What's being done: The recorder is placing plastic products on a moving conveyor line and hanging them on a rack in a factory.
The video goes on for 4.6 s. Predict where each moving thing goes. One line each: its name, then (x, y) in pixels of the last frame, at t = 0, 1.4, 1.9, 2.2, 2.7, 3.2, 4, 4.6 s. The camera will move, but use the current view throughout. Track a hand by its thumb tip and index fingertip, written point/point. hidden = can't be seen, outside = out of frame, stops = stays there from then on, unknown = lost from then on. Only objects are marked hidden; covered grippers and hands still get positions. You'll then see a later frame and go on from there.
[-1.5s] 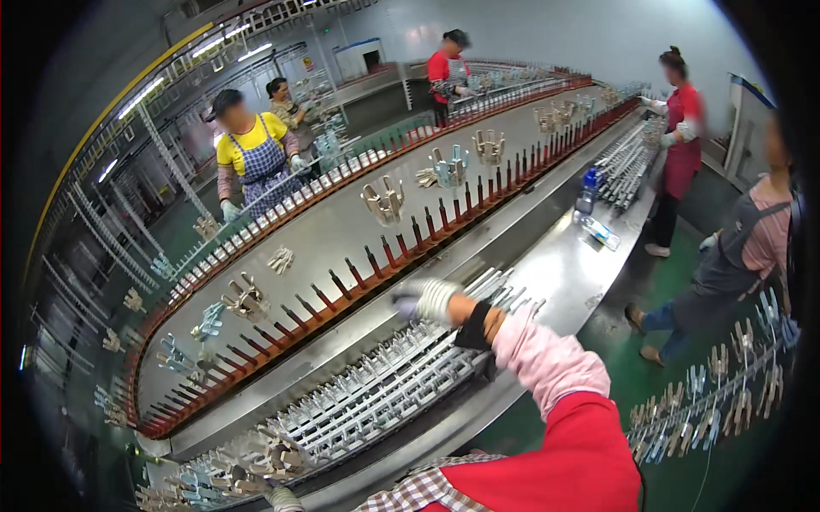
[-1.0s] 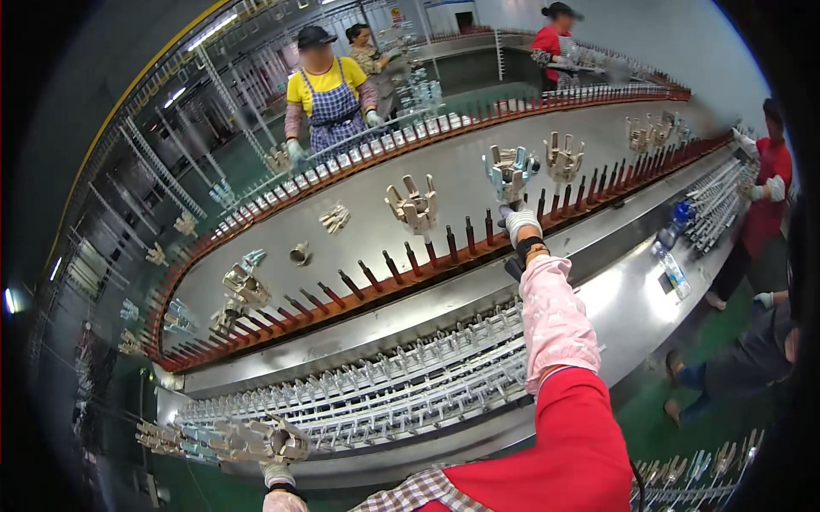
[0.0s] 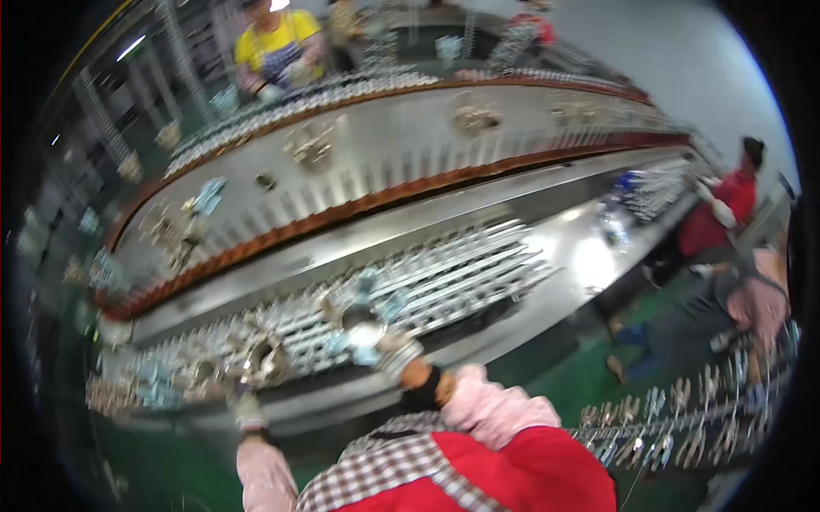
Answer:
long metal rack loaded with plastic parts: (320, 362) (345, 367) (368, 377) (385, 363) (418, 332) (432, 318) (463, 320) (502, 313)
blue pronged plastic assembly: (364, 320) (433, 302) stops
beige pronged plastic assembly: (477, 118) (514, 114) (499, 85) (521, 162) (472, 286) (457, 279) (508, 275) (508, 275)
blue pronged plastic assembly: hidden (601, 104) (601, 104) (601, 104) (601, 104) (601, 104) (601, 104) (554, 106)
left hand: (237, 379)/(242, 368) (258, 400)/(251, 395) (279, 411)/(271, 404) (286, 386)/(275, 384) (315, 359)/(306, 355) (347, 377)/(308, 374) (431, 346)/(416, 333) (477, 337)/(458, 332)
right hand: (370, 349)/(370, 344) (510, 153)/(515, 146) (492, 115)/(488, 113) (531, 210)/(529, 204) (525, 294)/(521, 294) (517, 296)/(512, 293) (582, 250)/(570, 249) (525, 129)/(523, 134)

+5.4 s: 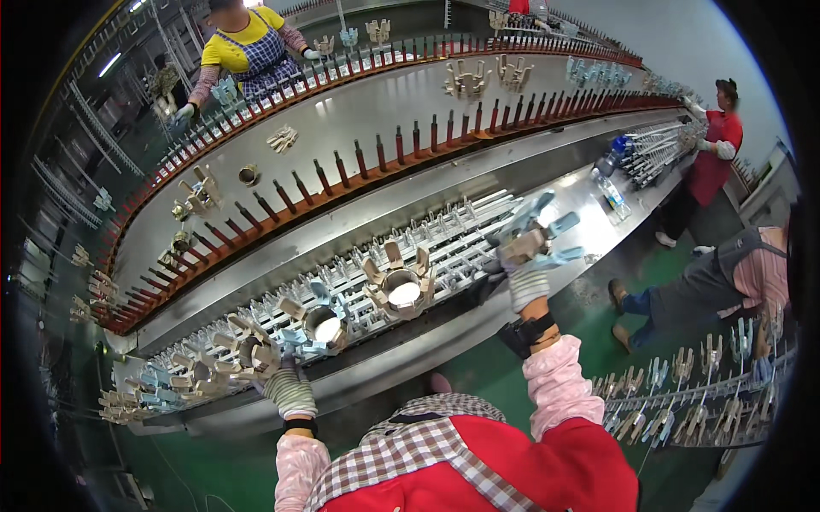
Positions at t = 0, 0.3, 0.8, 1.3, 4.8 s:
long metal rack loaded with plastic parts: (336, 339) (357, 326) (380, 313) (442, 300) hidden
blue pronged plastic assembly: (320, 328) (320, 328) (320, 328) (385, 301) hidden
beige pronged plastic assembly: (400, 284) (400, 284) (400, 284) (467, 261) hidden
blue pronged plastic assembly: (536, 237) (540, 221) (558, 199) (628, 198) hidden
left hand: (297, 362)/(287, 352) (317, 357)/(308, 344) (296, 385)/(284, 381) (285, 358)/(264, 356) (278, 493)/(259, 492)
right hand: (511, 256)/(508, 244) (521, 260)/(523, 259) (533, 240)/(535, 241) (572, 231)/(572, 232) (523, 382)/(509, 377)

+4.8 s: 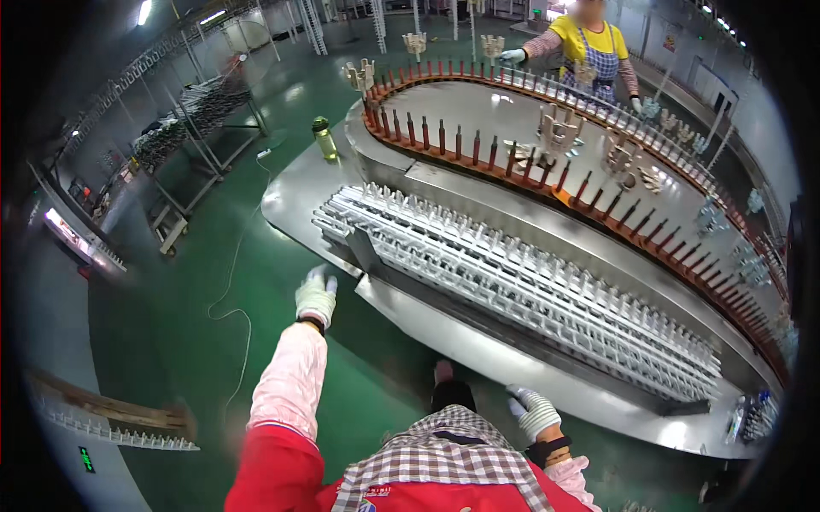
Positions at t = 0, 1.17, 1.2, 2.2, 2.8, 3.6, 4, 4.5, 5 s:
long metal peg rack: (493, 314) (475, 278) (485, 269) (460, 282) (459, 286) (387, 238) stops
beige pronged plastic assembly: hidden (511, 110) (511, 110) (511, 110) (386, 90) (252, 127) (300, 193) (335, 206) (326, 214)
blue pronged plastic assembly: hidden (693, 197) (693, 197) (693, 197) (693, 197) (570, 128) (549, 74) (430, 243) (398, 232)
left hand: (332, 279)/(324, 267) (294, 173)/(293, 170) (283, 172)/(282, 169) (316, 217)/(318, 208) (405, 127)/(404, 124) (273, 165)/(276, 163) (335, 214)/(342, 212) (342, 223)/(354, 217) (348, 236)/(356, 229)
right hand: (513, 403)/(512, 391) (574, 330)/(561, 303) (593, 335)/(581, 302) (563, 335)/(552, 312) (579, 348)/(595, 353) (539, 143)/(543, 153) (486, 90)/(489, 94) (408, 246)/(413, 238) (396, 266)/(400, 266)

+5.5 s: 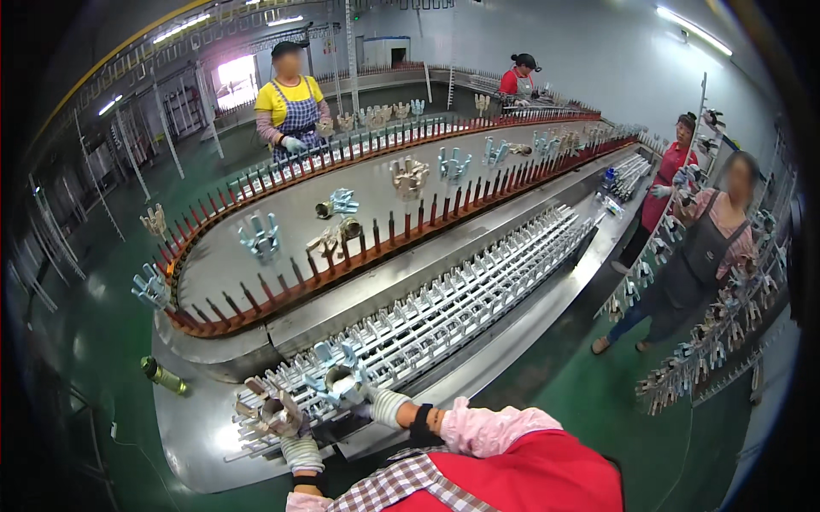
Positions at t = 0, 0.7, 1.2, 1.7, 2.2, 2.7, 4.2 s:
long metal peg rack: (416, 362) (462, 336) (449, 341) (434, 350) (467, 342) (472, 336) (522, 290)
beige pronged plastic assembly: (272, 412) (280, 418) (271, 436) (279, 417) (271, 428) (273, 433) (369, 385)
blue pronged plastic assembly: (338, 375) (342, 404) stops
blue pronged plastic assembly: (454, 164) (422, 175) (373, 167) (459, 278) (419, 332) (565, 242) (565, 242)
beige pronged plastic assembly: hidden hidden hidden hidden (520, 141) (520, 141) (557, 224)
left hand: (301, 420)/(295, 410) (320, 442)/(317, 444) (318, 462)/(314, 463) (317, 449)/(313, 451) (312, 447)/(312, 452) (310, 450)/(308, 453) (353, 422)/(342, 413)
right hand: (357, 407)/(353, 393) (422, 208)/(428, 203) (381, 210)/(379, 205) (437, 323)/(429, 320) (424, 363)/(423, 363) (457, 350)/(443, 346) (529, 272)/(518, 267)

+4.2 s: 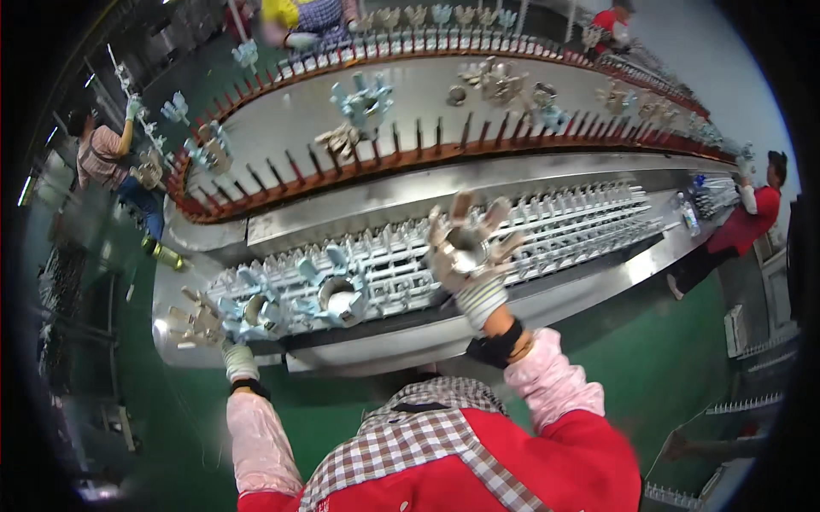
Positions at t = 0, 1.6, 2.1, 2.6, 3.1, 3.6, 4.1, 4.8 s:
long metal peg rack: (429, 294) (504, 298) (519, 290) (550, 279) (555, 267) (590, 266) (568, 284) (580, 271)
beige pronged plastic assembly: (469, 243) (413, 304) (442, 294) (498, 268) stops
beige pronged plastic assembly: (616, 100) (617, 107) (643, 91) (620, 231) (577, 237) (589, 244) (541, 271) (568, 257)
beige and blue pronged plastic assembly: hidden hidden hidden hidden hidden (713, 136) (683, 124) (682, 93)
left hand: (245, 339)/(243, 328) (417, 318)/(400, 306) (439, 322)/(432, 311) (469, 299)/(468, 289) (485, 294)/(466, 284) (573, 279)/(561, 271) (550, 303)/(537, 300) (569, 274)/(550, 273)
right hand: (457, 275)/(452, 262) (593, 130)/(594, 129) (604, 101)/(593, 102) (570, 267)/(561, 256) (556, 269)/(551, 268) (634, 272)/(618, 265) (668, 150)/(667, 147) (661, 97)/(653, 98)

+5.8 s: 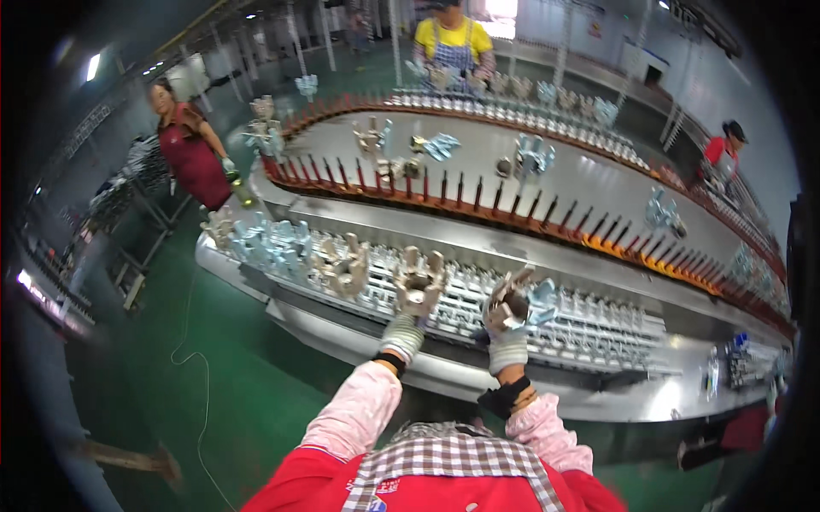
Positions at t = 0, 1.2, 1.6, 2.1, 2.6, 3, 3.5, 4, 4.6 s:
long metal peg rack: (442, 326) (458, 329) (493, 335) (508, 341) (508, 347) (494, 346) (509, 347) (518, 336) (516, 337)
beige and blue pronged plastic assembly: (519, 306) (526, 316) (544, 306) (563, 310) (556, 312) (526, 310) (552, 313) (558, 306) (559, 309)
beige pronged plastic assembly: hidden hidden (733, 244) (733, 244) (703, 230) (695, 228) (702, 242) (642, 316) (594, 323)
left hand: (422, 318)/(419, 316) (495, 348)/(486, 336) (493, 339)/(482, 336) (499, 332)/(487, 323) (494, 333)/(479, 322) (476, 336)/(471, 333) (494, 337)/(481, 326) (509, 334)/(503, 327) (506, 331)/(502, 325)
right hand: (494, 336)/(492, 321) (514, 360)/(510, 346) (546, 353)/(537, 345) (606, 335)/(595, 326) (685, 257)/(688, 256) (676, 239)/(676, 244) (669, 252)/(658, 251) (588, 342)/(586, 336) (554, 352)/(550, 346)

